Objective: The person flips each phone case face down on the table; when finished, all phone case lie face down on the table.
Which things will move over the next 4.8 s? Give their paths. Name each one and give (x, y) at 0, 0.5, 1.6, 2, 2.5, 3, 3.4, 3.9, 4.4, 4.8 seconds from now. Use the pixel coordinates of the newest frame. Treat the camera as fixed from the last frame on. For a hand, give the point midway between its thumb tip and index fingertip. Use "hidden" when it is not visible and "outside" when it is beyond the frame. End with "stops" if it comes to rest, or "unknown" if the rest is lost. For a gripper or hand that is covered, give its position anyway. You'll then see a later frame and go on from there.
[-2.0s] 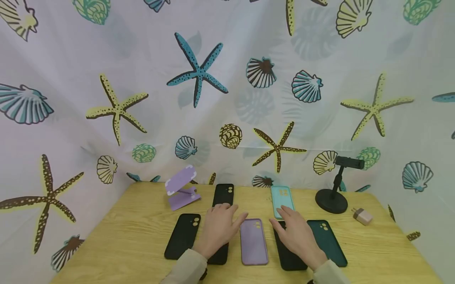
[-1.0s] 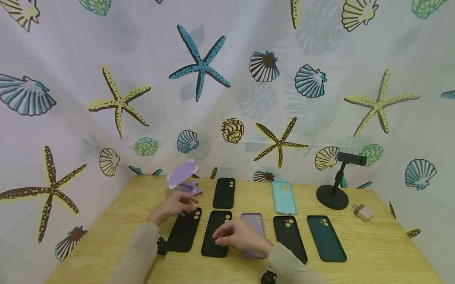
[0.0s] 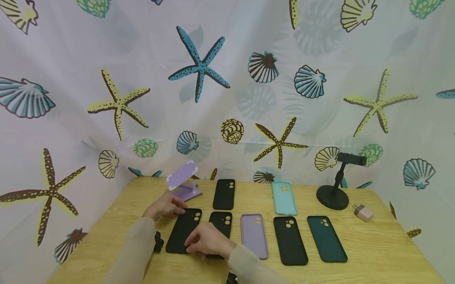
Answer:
left hand: (178, 203) (178, 203) (181, 195) (184, 193) (185, 195) (183, 205) (181, 206) (181, 207) (181, 206) (184, 200)
right hand: (178, 237) (179, 241) (173, 233) (175, 224) (184, 215) (183, 227) (182, 231) (182, 232) (184, 232) (193, 229)

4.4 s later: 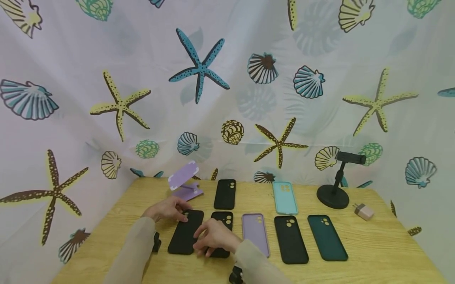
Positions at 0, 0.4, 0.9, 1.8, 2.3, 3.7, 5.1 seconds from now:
black phone case: (222, 226) (222, 226) (222, 226) (217, 235) (220, 232) (222, 230) (219, 234)
left hand: (183, 207) (185, 200) (200, 202) (203, 206) (209, 203) (212, 201) (210, 209)
right hand: (185, 232) (194, 229) (210, 239) (214, 245) (215, 243) (213, 218) (216, 229)

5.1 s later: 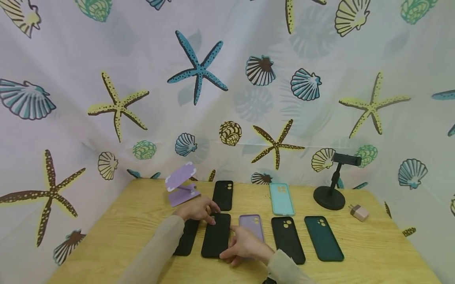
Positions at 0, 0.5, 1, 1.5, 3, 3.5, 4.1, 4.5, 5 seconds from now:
left hand: (207, 210) (207, 210) (206, 200) (203, 195) (207, 185) (215, 187) (214, 192) (209, 194) (205, 194)
right hand: (214, 230) (215, 231) (216, 214) (221, 199) (218, 199) (217, 186) (221, 186) (220, 192) (221, 196)

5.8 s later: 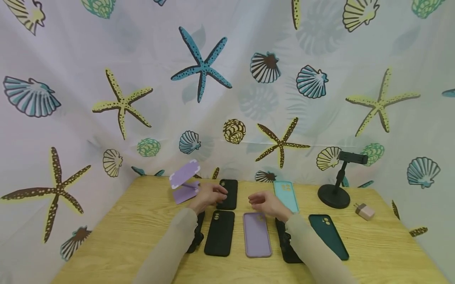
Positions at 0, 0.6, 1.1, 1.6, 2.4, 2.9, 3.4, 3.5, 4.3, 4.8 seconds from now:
left hand: (215, 189) (229, 202) (232, 206) (233, 207) (240, 201) (243, 199) (245, 201) (245, 200) (242, 209) (240, 211)
right hand: (236, 195) (245, 212) (251, 231) (250, 236) (242, 227) (241, 225) (243, 223) (244, 223) (247, 229) (250, 227)

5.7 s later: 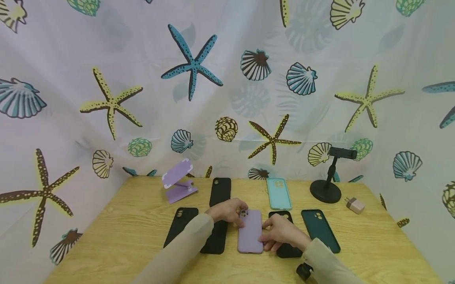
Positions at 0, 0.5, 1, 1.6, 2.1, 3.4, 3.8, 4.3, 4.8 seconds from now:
light blue phone case: (279, 193) (279, 193) (279, 193) (279, 194) (279, 192) (276, 188) (283, 184) (278, 188) (278, 190)
left hand: (233, 210) (236, 202) (248, 194) (253, 196) (254, 196) (259, 186) (264, 189) (258, 197) (256, 197)
right hand: (243, 224) (251, 211) (263, 198) (272, 196) (272, 197) (262, 189) (262, 188) (268, 185) (271, 190)

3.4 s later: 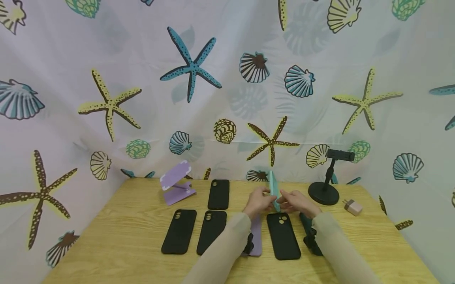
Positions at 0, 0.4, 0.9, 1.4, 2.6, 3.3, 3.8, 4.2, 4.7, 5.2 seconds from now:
black phone case: (284, 236) (284, 236) (284, 236) (284, 236) (284, 236) (283, 235) (283, 235) (287, 236) (289, 233) (292, 230)
left hand: (258, 188) (263, 191) (257, 199) (254, 199) (255, 202) (255, 208) (259, 205) (263, 204) (266, 202) (265, 207)
right hand: (261, 191) (260, 190) (266, 187) (269, 192) (272, 204) (272, 220) (270, 220) (266, 216) (267, 213) (270, 209)

